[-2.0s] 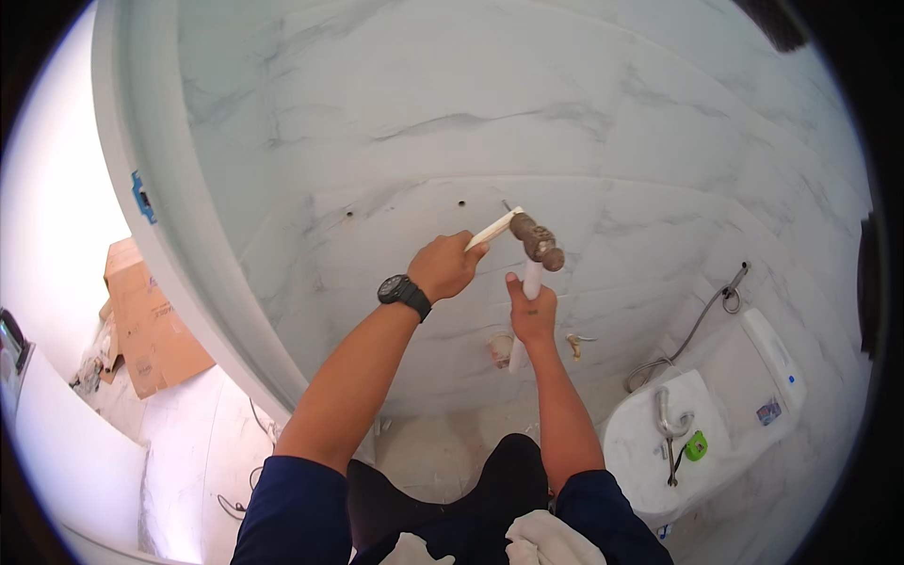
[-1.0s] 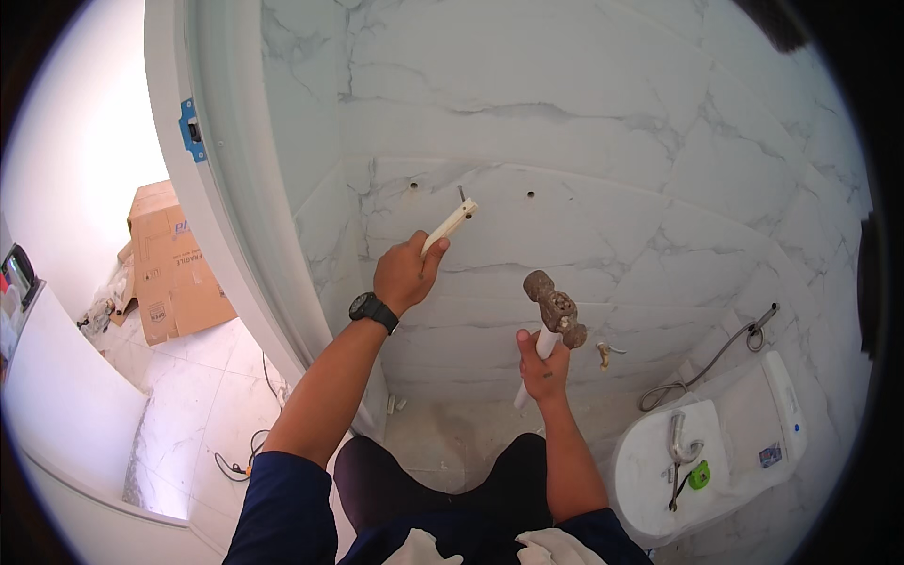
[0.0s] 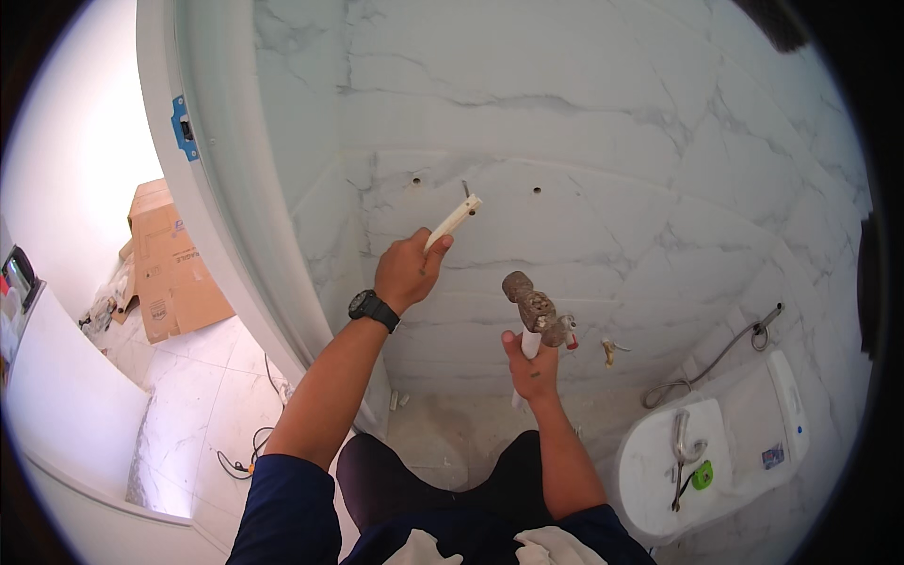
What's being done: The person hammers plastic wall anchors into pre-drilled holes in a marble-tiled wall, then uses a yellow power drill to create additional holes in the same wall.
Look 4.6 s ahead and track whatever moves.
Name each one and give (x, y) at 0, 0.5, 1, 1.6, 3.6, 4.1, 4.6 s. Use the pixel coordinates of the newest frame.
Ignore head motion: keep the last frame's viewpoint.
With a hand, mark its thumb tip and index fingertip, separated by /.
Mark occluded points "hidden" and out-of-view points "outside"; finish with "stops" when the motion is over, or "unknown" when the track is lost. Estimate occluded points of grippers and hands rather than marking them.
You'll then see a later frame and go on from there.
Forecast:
ball-peen hammer with white handle: (534, 318) (514, 268) (500, 258) (490, 266) (457, 252) (506, 300) (593, 390)
cream plastic stick with nail: (451, 223) (456, 220) (457, 221) (454, 222) (434, 227) (459, 241) (571, 444)
left hand: (451, 237)/(426, 259) (455, 237)/(431, 260) (455, 235)/(432, 262) (452, 236)/(432, 260) (435, 235)/(423, 253) (452, 260)/(448, 284) (545, 425)/(543, 420)
right hand: (504, 333)/(511, 345) (489, 292)/(495, 310) (484, 280)/(495, 293) (480, 276)/(490, 286) (467, 284)/(476, 290) (493, 322)/(495, 322) (573, 414)/(573, 405)

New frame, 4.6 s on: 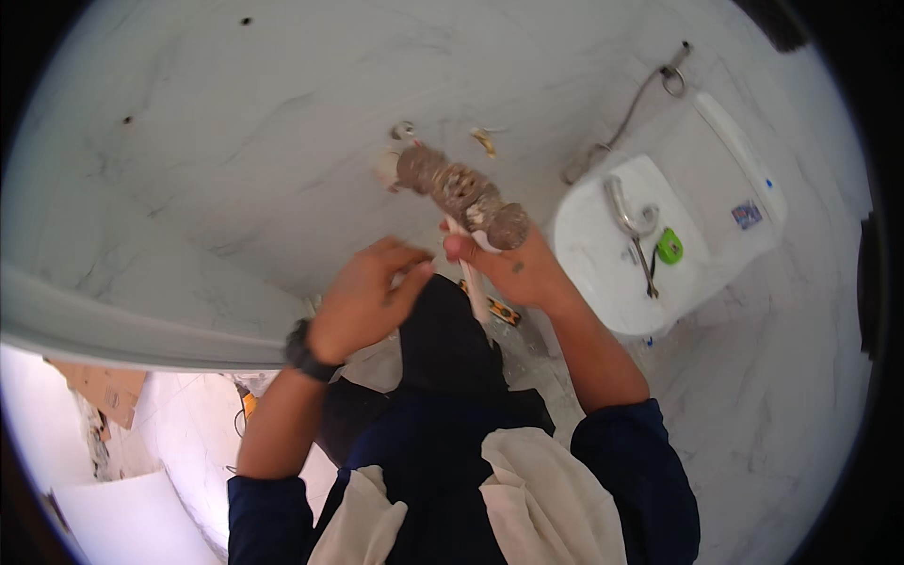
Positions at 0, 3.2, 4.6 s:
yellow corded power drill: (230, 429) (230, 429) (274, 413)
cigarette: hidden (467, 245) (397, 346)
right hand: (450, 244)/(451, 228) (473, 239)/(485, 228) (423, 380)/(388, 344)

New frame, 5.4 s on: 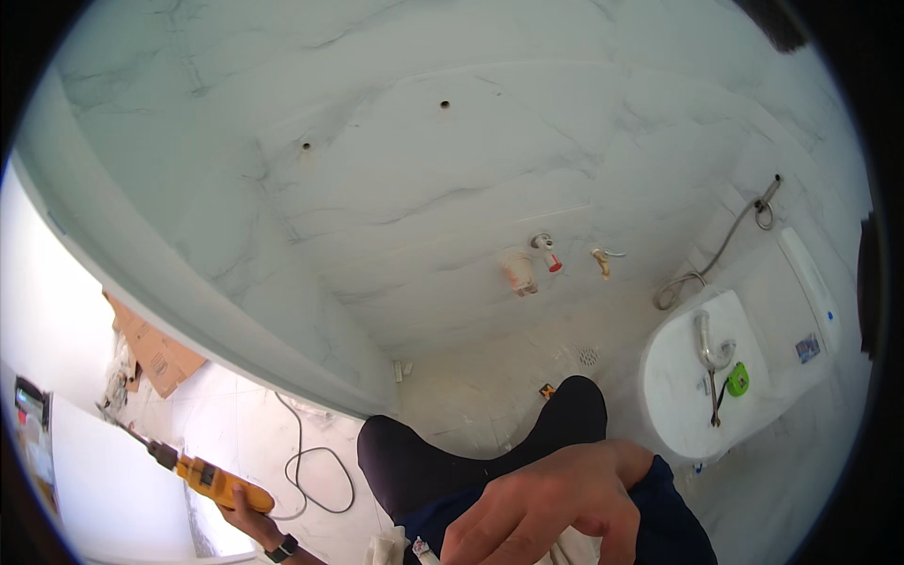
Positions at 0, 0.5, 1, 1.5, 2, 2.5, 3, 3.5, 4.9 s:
yellow corded power drill: (219, 484) (202, 495) (296, 498) (475, 369) (514, 313) (528, 340) (562, 386) (545, 386) (618, 268)
cigarette: (425, 552) (422, 501) stops
left hand: (231, 485)/(218, 480) (226, 555)/(189, 446) (348, 536)/(285, 437) (494, 393)/(437, 333) (498, 292)/(492, 291) (501, 311)/(499, 314) (536, 348)/(551, 345) (528, 358)/(533, 350) (596, 194)/(614, 213)
right hand: outside (604, 515)/(501, 484) (373, 482)/(335, 426) (463, 406)/(446, 386) (549, 378)/(525, 353) (556, 382)/(523, 371) (525, 442)/(539, 419) (513, 443)/(524, 411) (606, 345)/(614, 328)

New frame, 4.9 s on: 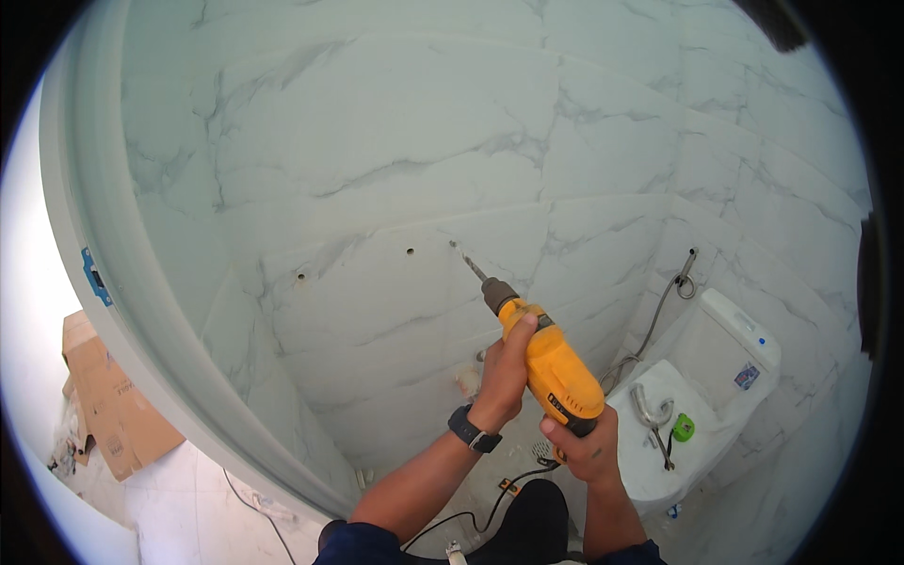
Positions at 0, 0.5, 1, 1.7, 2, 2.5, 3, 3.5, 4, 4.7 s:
yellow corded power drill: (552, 366) (553, 364) (561, 358) (561, 360) (561, 357) (561, 355) (550, 353) (534, 333) stops
left hand: (526, 314)/(542, 324) (524, 311)/(542, 324) (525, 301)/(548, 322) (526, 302)/(546, 338) (524, 303)/(552, 333) (521, 303)/(550, 340) (519, 371)/(523, 392) (609, 412)/(617, 385) (605, 413)/(614, 390) (599, 418)/(616, 389)
right hand: (545, 421)/(551, 409) (543, 419)/(551, 404) (551, 417)/(559, 397) (545, 417)/(555, 399) (548, 412)/(555, 396) (551, 408)/(558, 395) (544, 409)/(554, 392) (550, 416)/(556, 385) stops

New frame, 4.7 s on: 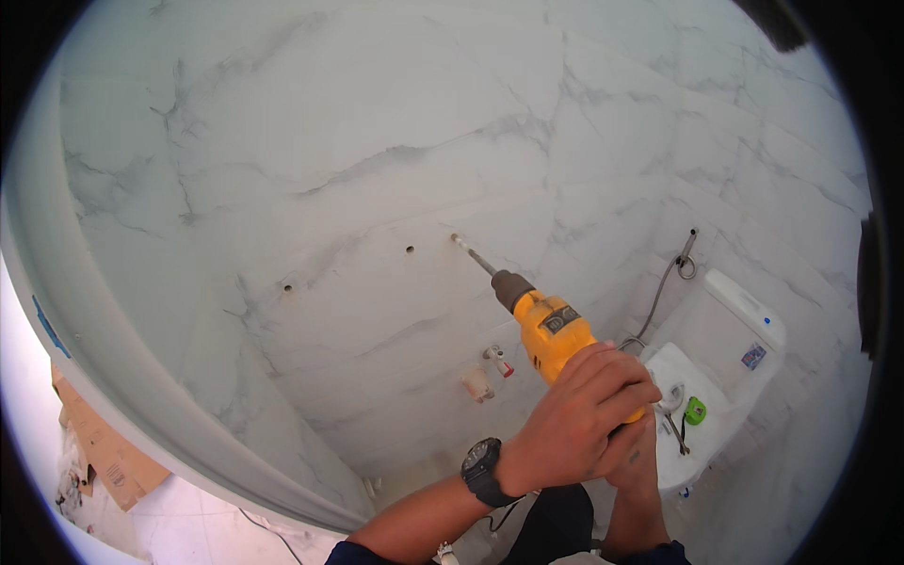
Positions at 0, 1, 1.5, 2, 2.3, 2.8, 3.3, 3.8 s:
yellow corded power drill: (561, 335) (565, 339) (566, 333) (559, 330) (557, 332) (572, 347) (571, 350) (561, 333)
left hand: (638, 425)/(655, 395) (639, 424)/(655, 398) (645, 423)/(665, 394) (647, 418)/(654, 393) (635, 423)/(651, 392) (624, 467)/(622, 446) (644, 473)/(651, 444) (638, 413)/(654, 373)
right hand: (590, 427)/(590, 386) (592, 417)/(598, 398) (599, 419)/(610, 367) (594, 420)/(598, 383) (591, 419)/(594, 386) (582, 413)/(590, 384) (580, 412)/(592, 387) (582, 417)/(595, 380)

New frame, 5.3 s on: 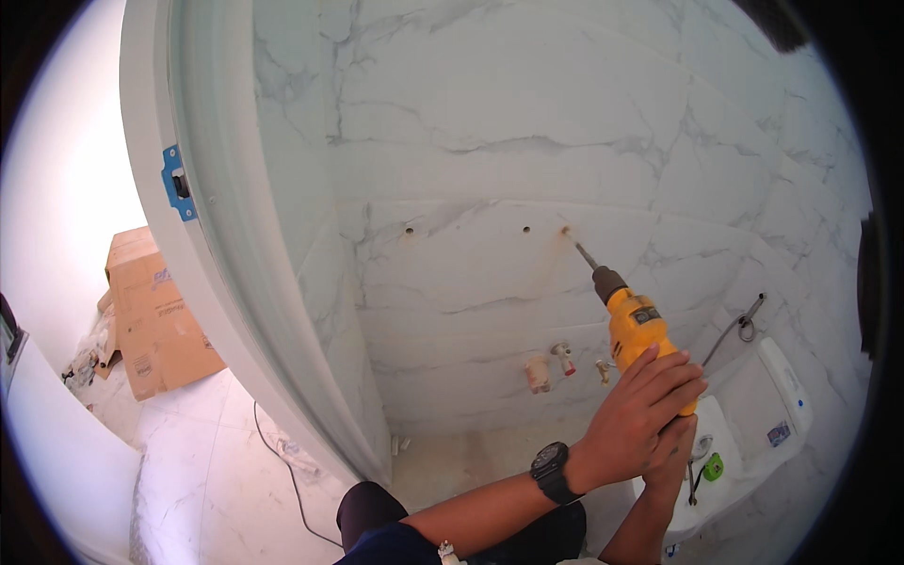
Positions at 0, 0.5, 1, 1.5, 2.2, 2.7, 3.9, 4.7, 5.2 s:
right hand: (668, 414)/(664, 393) (664, 406)/(655, 392) (677, 404)/(652, 390) (669, 401)/(654, 396) (671, 402)/(652, 397) (663, 401)/(652, 397) (653, 403)/(654, 393) (645, 409)/(653, 392) (639, 410)/(654, 390)

